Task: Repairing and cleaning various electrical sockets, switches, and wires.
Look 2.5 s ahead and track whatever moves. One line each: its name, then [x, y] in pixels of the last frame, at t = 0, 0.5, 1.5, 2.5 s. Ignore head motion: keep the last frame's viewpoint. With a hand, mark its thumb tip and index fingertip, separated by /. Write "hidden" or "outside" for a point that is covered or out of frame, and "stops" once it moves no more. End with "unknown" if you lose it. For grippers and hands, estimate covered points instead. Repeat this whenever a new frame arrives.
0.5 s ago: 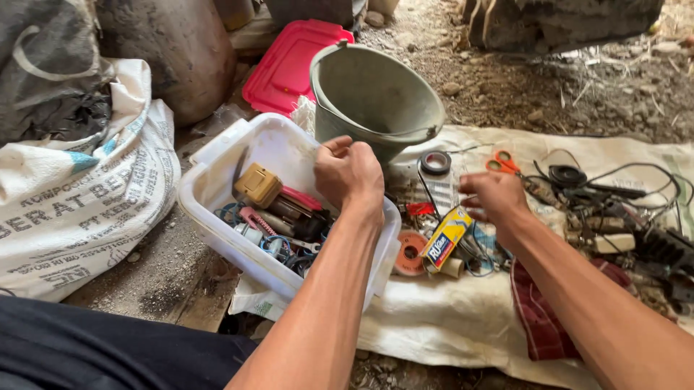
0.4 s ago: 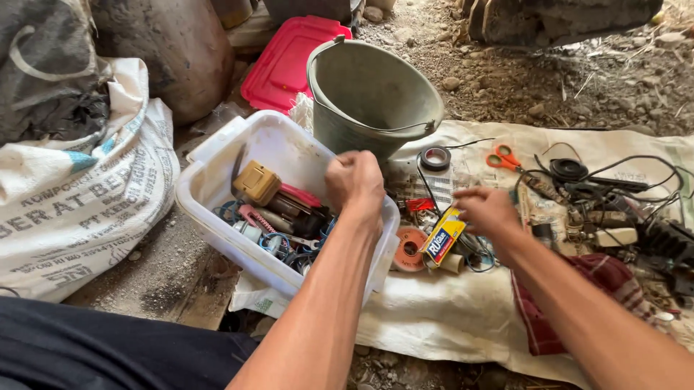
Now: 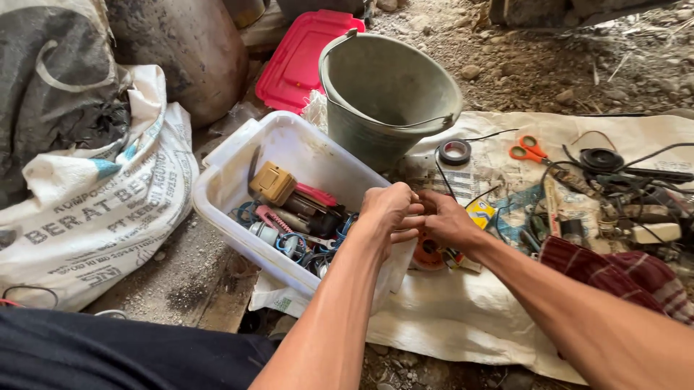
green plastic bucket: [387, 97] [387, 97] [378, 89] [361, 120]
left hand: [412, 197]/[419, 202] [403, 194]/[408, 200] [405, 111]/[391, 96] [546, 213]/[542, 196]
right hand: [416, 221]/[408, 201] [420, 202]/[418, 201] [389, 191]/[390, 190] [567, 145]/[560, 158]

